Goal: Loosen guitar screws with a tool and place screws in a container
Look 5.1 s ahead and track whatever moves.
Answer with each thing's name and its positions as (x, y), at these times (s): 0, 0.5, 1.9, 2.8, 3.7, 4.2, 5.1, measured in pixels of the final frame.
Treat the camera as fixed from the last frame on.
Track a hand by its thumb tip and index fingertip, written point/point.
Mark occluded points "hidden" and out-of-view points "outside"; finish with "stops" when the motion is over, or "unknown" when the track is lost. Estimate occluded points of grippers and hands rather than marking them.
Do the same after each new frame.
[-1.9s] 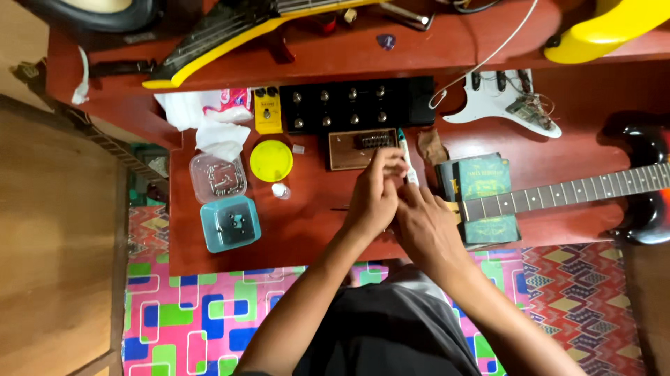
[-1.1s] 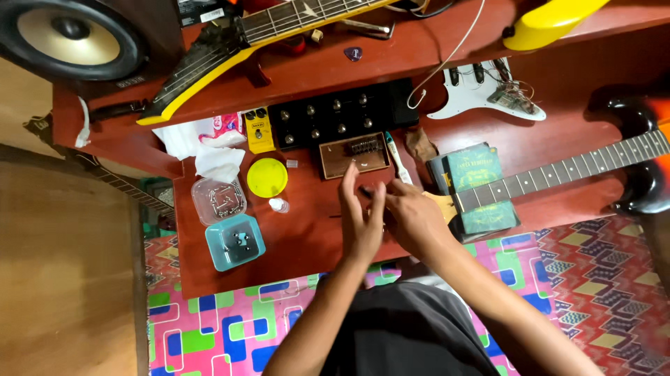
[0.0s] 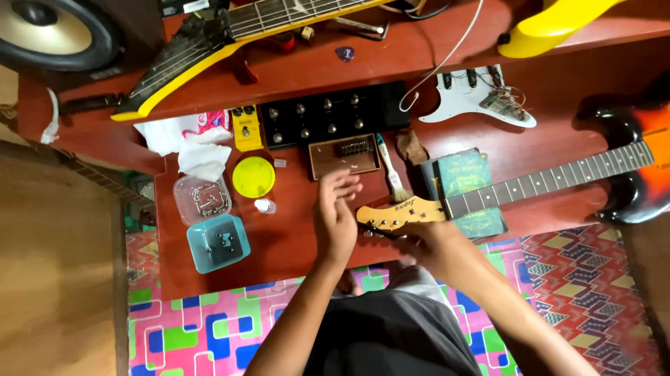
black Y-shaped socket wrench: (389, 234) (345, 221) (327, 199) (340, 193) stops
left hand: (336, 196)/(347, 172) (365, 230)/(367, 232) (331, 233)/(326, 230) (335, 224)/(332, 216) (351, 240)/(346, 232) (361, 254)/(358, 237) (362, 254)/(356, 231)
right hand: (400, 246)/(393, 241) (352, 230)/(347, 224) (371, 230)/(371, 221) (366, 236)/(375, 219) (375, 232)/(377, 218) (373, 233)/(374, 216) (370, 234)/(371, 216)

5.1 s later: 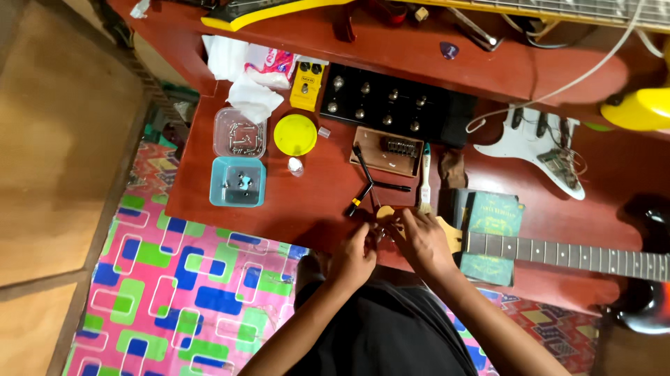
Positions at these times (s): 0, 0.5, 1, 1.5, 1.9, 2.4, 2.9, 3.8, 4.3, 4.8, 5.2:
small metal tuner screw: hidden hidden hidden (391, 223) (389, 226) (408, 221) (393, 231) (214, 197) hidden hidden hidden
left hand: (369, 249)/(371, 225) (386, 234)/(381, 235) (392, 229)/(390, 224) (390, 229)/(389, 220) (386, 231)/(385, 225) (408, 226)/(406, 221) (391, 236)/(394, 229) (212, 198)/(216, 193) (195, 176)/(194, 176) (198, 187)/(199, 186) (359, 240)/(358, 218)
right hand: (388, 233)/(397, 217) (396, 234)/(392, 217) (405, 229)/(390, 208) (399, 223)/(388, 205) (400, 232)/(392, 215) (409, 220)/(407, 209) (396, 238)/(398, 230) (218, 202)/(215, 200) (238, 189)/(242, 188) (240, 194)/(242, 193) (357, 277)/(360, 268)

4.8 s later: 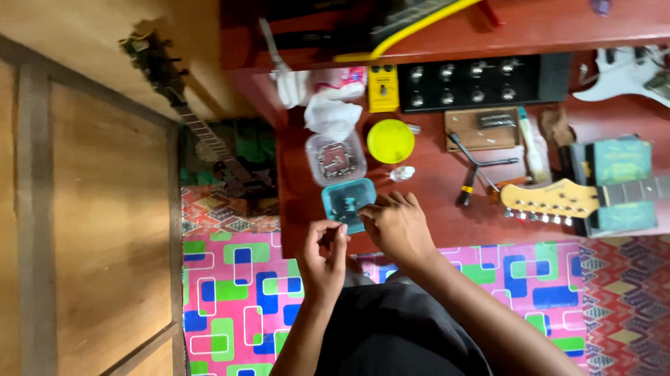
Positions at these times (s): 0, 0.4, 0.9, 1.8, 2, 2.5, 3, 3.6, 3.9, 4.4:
sunburst electric guitar with black back: (633, 192) (633, 192) (633, 192) outside outside outside outside outside outside outside
left hand: (343, 227)/(340, 226) (502, 229)/(491, 207) (528, 220)/(503, 211) outside outside outside outside outside outside outside
right hand: (364, 219)/(364, 218) (504, 266)/(504, 255) (649, 265)/(636, 256) outside outside outside outside outside outside outside

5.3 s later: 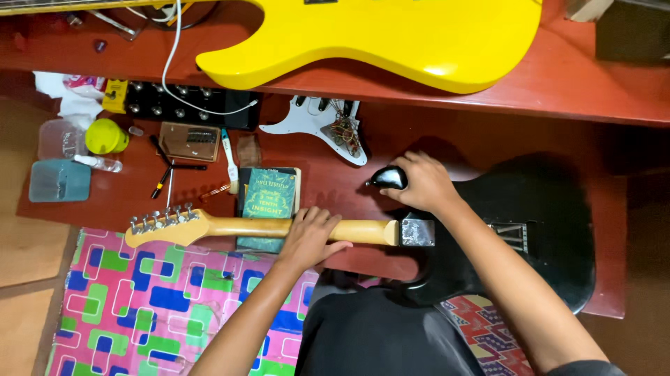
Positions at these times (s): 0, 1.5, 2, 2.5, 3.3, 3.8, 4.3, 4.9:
sunburst electric guitar with black back: (372, 232) (366, 229) (366, 229) (366, 229) (366, 229) (366, 229) (366, 229) (343, 227)
red-handled screwdriver: (170, 196) (153, 198) (132, 209) (56, 249) (430, 286) (468, 284) (366, 266) (190, 221)
left hand: (349, 247)/(341, 218) (164, 209)/(159, 204) (138, 205)/(152, 207) (85, 254)/(82, 236) (411, 311)/(429, 288) (423, 290)/(426, 278) (313, 269)/(319, 265) (169, 210)/(177, 199)
right hand: (386, 190)/(392, 167) (220, 185)/(220, 174) (216, 178)/(216, 172) (143, 250)/(139, 224) (434, 279)/(423, 288) (479, 273)/(459, 265) (373, 263)/(359, 260) (193, 219)/(194, 228)

